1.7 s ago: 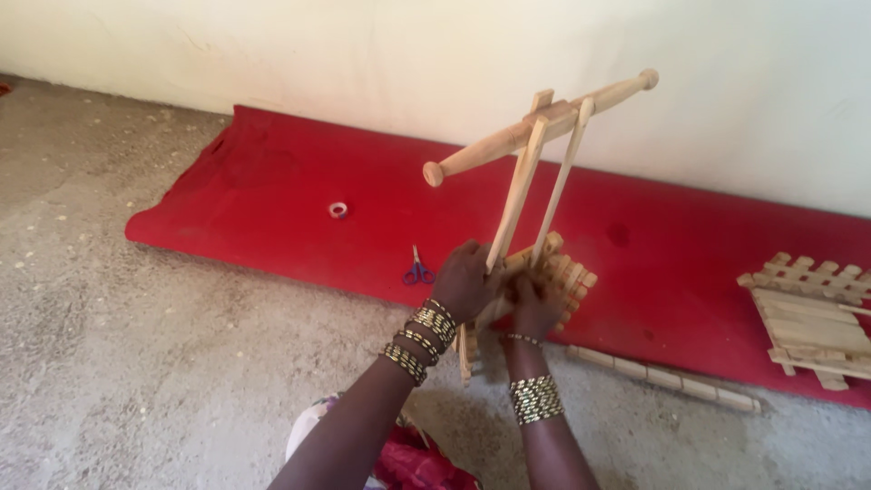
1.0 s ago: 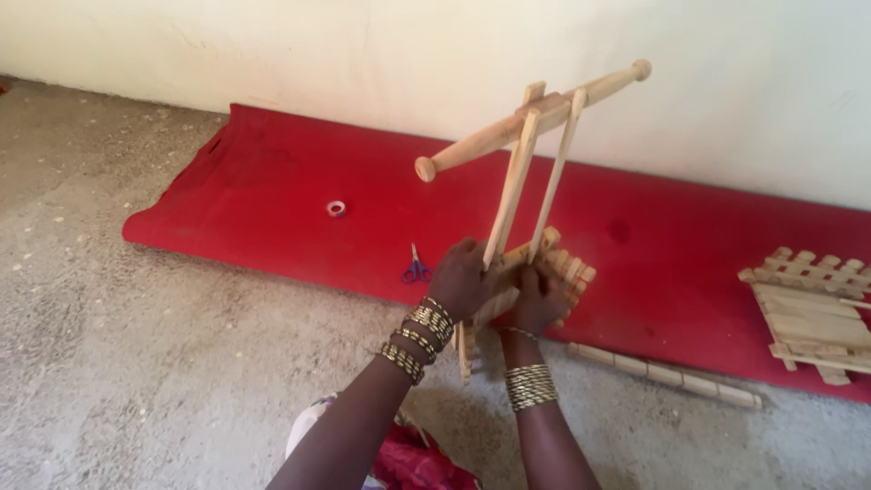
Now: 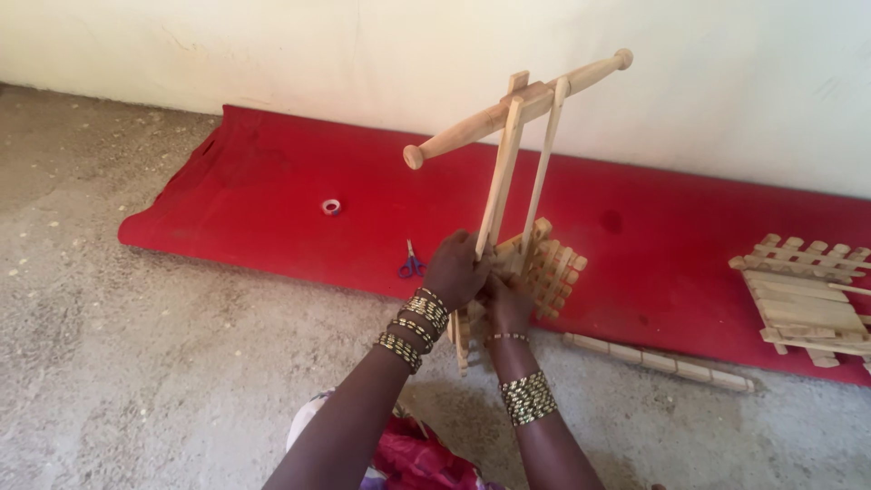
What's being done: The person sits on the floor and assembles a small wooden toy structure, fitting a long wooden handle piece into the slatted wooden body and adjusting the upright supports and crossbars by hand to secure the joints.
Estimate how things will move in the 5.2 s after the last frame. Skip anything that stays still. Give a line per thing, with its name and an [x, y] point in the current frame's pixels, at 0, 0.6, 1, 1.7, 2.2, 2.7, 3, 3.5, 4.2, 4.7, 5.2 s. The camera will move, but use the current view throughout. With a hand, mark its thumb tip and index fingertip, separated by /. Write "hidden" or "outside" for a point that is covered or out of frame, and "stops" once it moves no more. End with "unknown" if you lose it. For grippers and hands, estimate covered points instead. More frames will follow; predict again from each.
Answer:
left hand: [487, 256]/[485, 249] [487, 254]/[477, 251] [489, 256]/[478, 251] [493, 263]/[489, 248] [500, 186]/[500, 164] [488, 175]/[507, 156] [463, 150]/[505, 160] [476, 186]/[496, 189] [481, 265]/[484, 254] [481, 270]/[481, 258] [488, 258]/[499, 251]
right hand: [489, 272]/[486, 275] [475, 288]/[473, 294] [471, 320]/[470, 331] [501, 239]/[502, 233] [494, 228]/[495, 223] [495, 224]/[496, 223] [537, 113]/[530, 112] [485, 270]/[476, 257] [498, 295]/[493, 293] [478, 342]/[482, 343] [475, 307]/[477, 303]

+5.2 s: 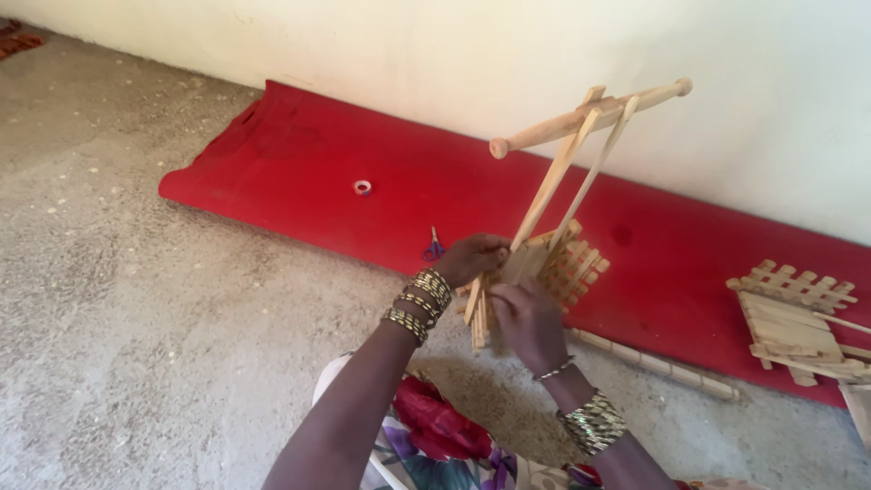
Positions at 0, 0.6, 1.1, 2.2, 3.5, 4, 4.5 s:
left hand: [508, 254]/[518, 249] [514, 248]/[520, 239] [512, 247]/[525, 239] [494, 279]/[494, 266] [499, 252]/[508, 237] [500, 254]/[507, 246] [513, 149]/[514, 137]
right hand: [495, 295]/[497, 292] [500, 301]/[501, 288] [493, 291]/[493, 279] [479, 258]/[478, 259] [512, 249]/[513, 249] [557, 171]/[554, 167] [593, 147]/[595, 142]

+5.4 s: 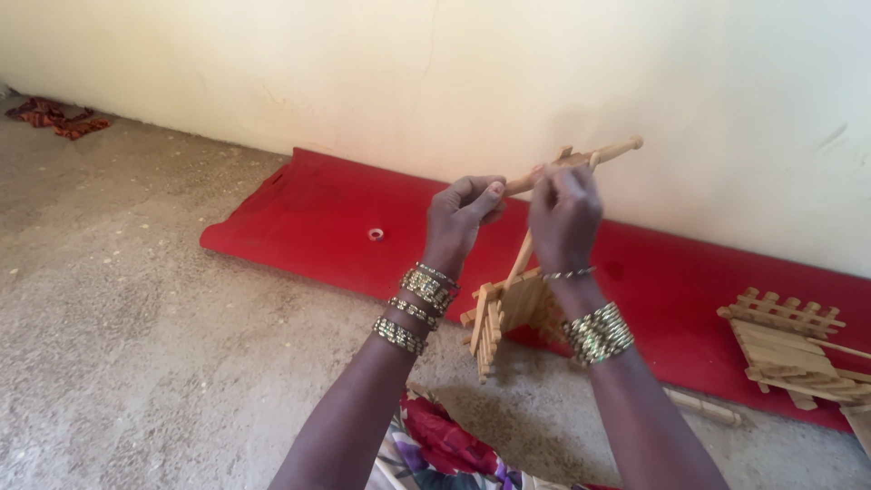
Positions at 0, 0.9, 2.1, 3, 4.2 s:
left hand: [495, 187]/[502, 184] [530, 173]/[528, 156] [541, 186]/[544, 151] [551, 186]/[548, 153] [545, 193]/[545, 146]
right hand: [542, 170]/[537, 172] [576, 150]/[569, 164] [600, 152]/[595, 154] [564, 158]/[564, 168] [572, 213]/[568, 209]

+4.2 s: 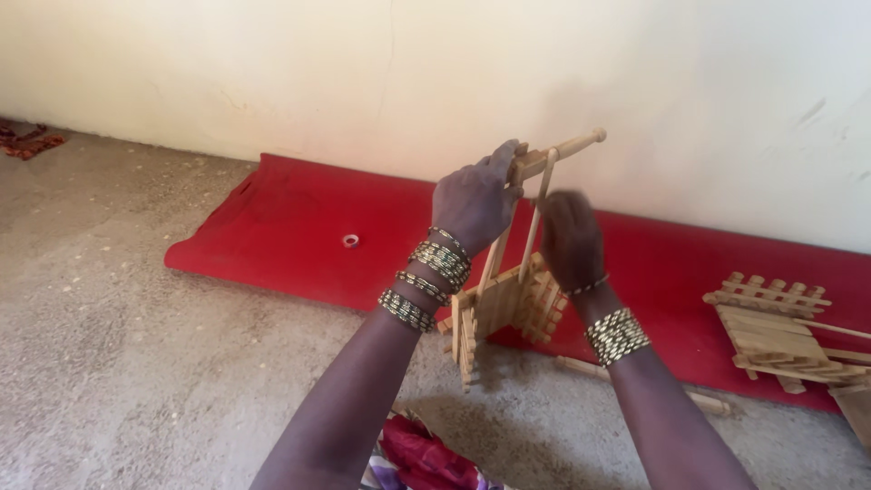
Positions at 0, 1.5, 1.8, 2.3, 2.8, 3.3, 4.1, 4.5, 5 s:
left hand: [518, 191]/[515, 142] [524, 191]/[519, 164] stops
right hand: [548, 210]/[543, 207] [545, 259]/[548, 261] [531, 281]/[533, 268] [509, 287]/[512, 292] [513, 289]/[517, 287] [514, 308]/[512, 305] [505, 320]/[496, 320] [508, 289]/[511, 285] [494, 343]/[494, 336]

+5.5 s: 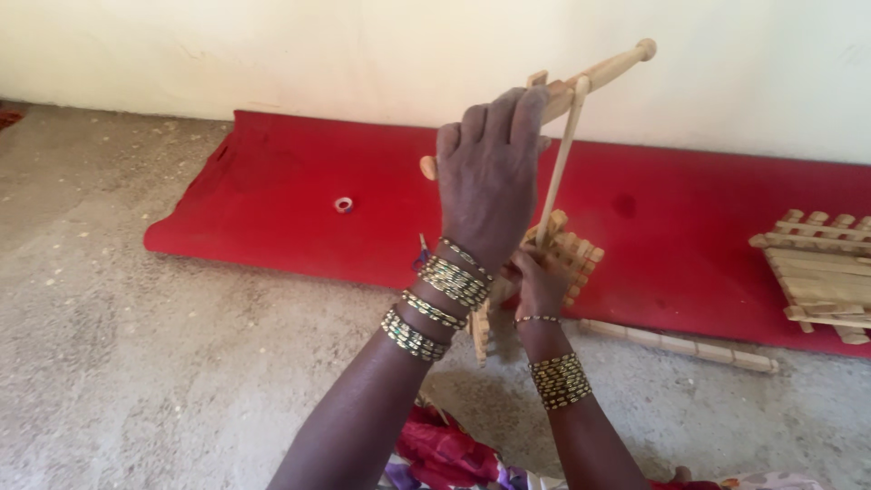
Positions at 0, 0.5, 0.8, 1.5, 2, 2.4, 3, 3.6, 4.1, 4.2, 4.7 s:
wooden toy cart with long handle and crossbar: [523, 242] [522, 247] [521, 249] [488, 234] [494, 238] [496, 239] [498, 240] [499, 238] [500, 239] [499, 236] [515, 241]
left hand: [542, 136]/[532, 92] [540, 135]/[531, 89] [525, 138]/[525, 80] [457, 283]/[463, 258] [461, 280]/[469, 258] [463, 289]/[470, 272] [463, 286]/[470, 266] [467, 288]/[473, 265] [464, 284]/[473, 264] [463, 284]/[473, 264] [491, 268]/[465, 225]
right hand: [516, 251]/[513, 252] [487, 289]/[487, 284] [489, 296]/[486, 290] [469, 314]/[476, 316] [472, 302]/[470, 296] [470, 319]/[471, 323] [479, 315]/[473, 313] [476, 334]/[478, 337] [476, 313]/[474, 312] [476, 307]/[474, 306] [515, 290]/[505, 288]

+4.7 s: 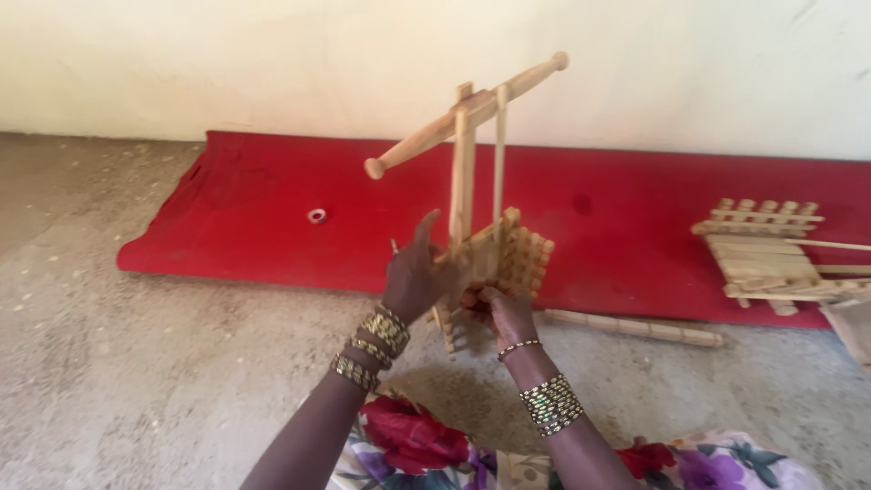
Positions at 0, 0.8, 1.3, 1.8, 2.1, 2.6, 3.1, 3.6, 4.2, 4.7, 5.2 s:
wooden toy cart with long handle and crossbar: [479, 242] [499, 246] [523, 270] [552, 270] [537, 249] [531, 232] [507, 230] [510, 227] [519, 249] [526, 250] [526, 252]
left hand: [457, 268]/[431, 229] [518, 221]/[526, 154] [547, 188]/[529, 164] [577, 202]/[594, 183] [561, 183]/[555, 154] [544, 185]/[548, 163] [522, 197]/[524, 160] [533, 247]/[524, 201] [541, 183]/[527, 143] [551, 189]/[535, 149] [557, 190]/[548, 133]
right hand: [483, 289]/[474, 287] [527, 281]/[517, 277] [598, 255]/[588, 244] [578, 250]/[578, 236] [567, 208]/[562, 193] [652, 111]/[663, 122] [608, 103]/[613, 108] [618, 119]/[623, 121] [641, 109]/[632, 108] [628, 113]/[604, 108] [583, 140]/[568, 128]

